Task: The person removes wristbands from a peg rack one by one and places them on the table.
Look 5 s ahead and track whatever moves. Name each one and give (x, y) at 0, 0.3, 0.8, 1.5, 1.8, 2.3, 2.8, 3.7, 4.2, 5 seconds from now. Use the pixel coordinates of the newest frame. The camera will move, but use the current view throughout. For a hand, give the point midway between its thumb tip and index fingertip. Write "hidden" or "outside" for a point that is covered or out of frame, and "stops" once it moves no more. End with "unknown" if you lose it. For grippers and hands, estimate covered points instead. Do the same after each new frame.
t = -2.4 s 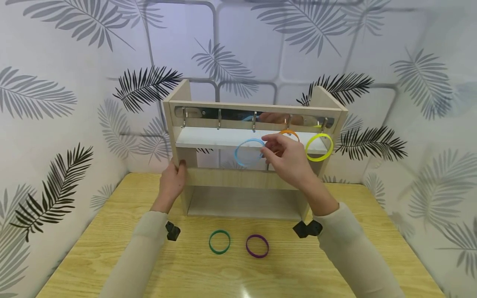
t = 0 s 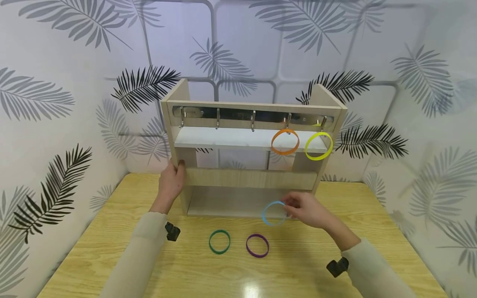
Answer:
light blue wristband: (275, 214) (280, 217) (286, 226) (288, 235) (288, 236) (286, 238) stops
right hand: (280, 201) (284, 204) (290, 212) (291, 221) (291, 223) (290, 226) (289, 228) (294, 218) (294, 209) (296, 191)

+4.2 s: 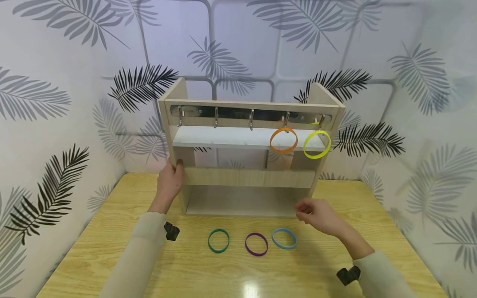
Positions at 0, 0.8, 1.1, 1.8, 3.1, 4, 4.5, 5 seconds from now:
orange wristband: (283, 140) (283, 140) (283, 140) (283, 140) (283, 140) (282, 143) (284, 145) (283, 153)
right hand: (292, 207) (295, 190) (297, 182) (303, 158) (289, 137) (290, 138) (292, 137) (291, 145)

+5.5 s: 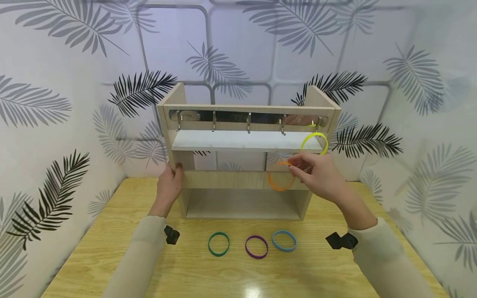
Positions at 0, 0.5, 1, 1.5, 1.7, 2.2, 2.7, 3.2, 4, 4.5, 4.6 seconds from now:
orange wristband: (282, 176) (287, 190) (291, 200) (298, 208) (300, 211) (304, 219) (307, 224) (308, 228) (305, 230) (305, 234) (305, 235)
right hand: (286, 166) (290, 179) (294, 188) (299, 196) (300, 199) (304, 205) (306, 208) (307, 211) (304, 214) (304, 217) (303, 218)

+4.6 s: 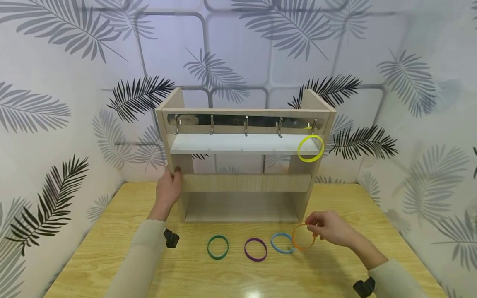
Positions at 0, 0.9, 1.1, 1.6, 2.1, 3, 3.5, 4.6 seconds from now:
right hand: (301, 220) (301, 223) (301, 223) (303, 223) (305, 222) (307, 221) (309, 222) (310, 207)

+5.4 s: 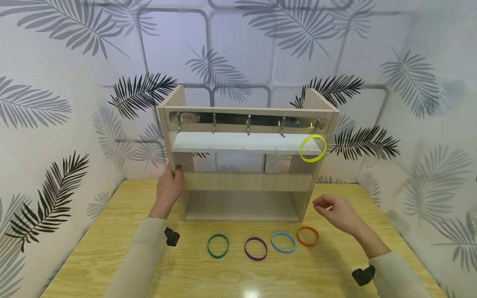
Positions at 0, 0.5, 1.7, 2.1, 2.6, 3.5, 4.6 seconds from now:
yellow wristband: (313, 148) (313, 148) (313, 148) (313, 148) (313, 148) (310, 150) (306, 165)
right hand: (309, 202) (309, 200) (313, 176) (323, 157) (321, 145) (315, 143) (313, 157)

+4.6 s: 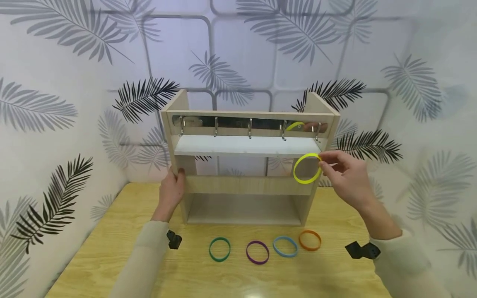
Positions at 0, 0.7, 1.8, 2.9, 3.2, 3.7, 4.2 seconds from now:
yellow wristband: (308, 168) (301, 179) (296, 193) (284, 221) (275, 238) (261, 252) (252, 257)
right hand: (314, 160) (308, 171) (302, 181) (287, 206) (277, 221) (265, 232) (257, 238)

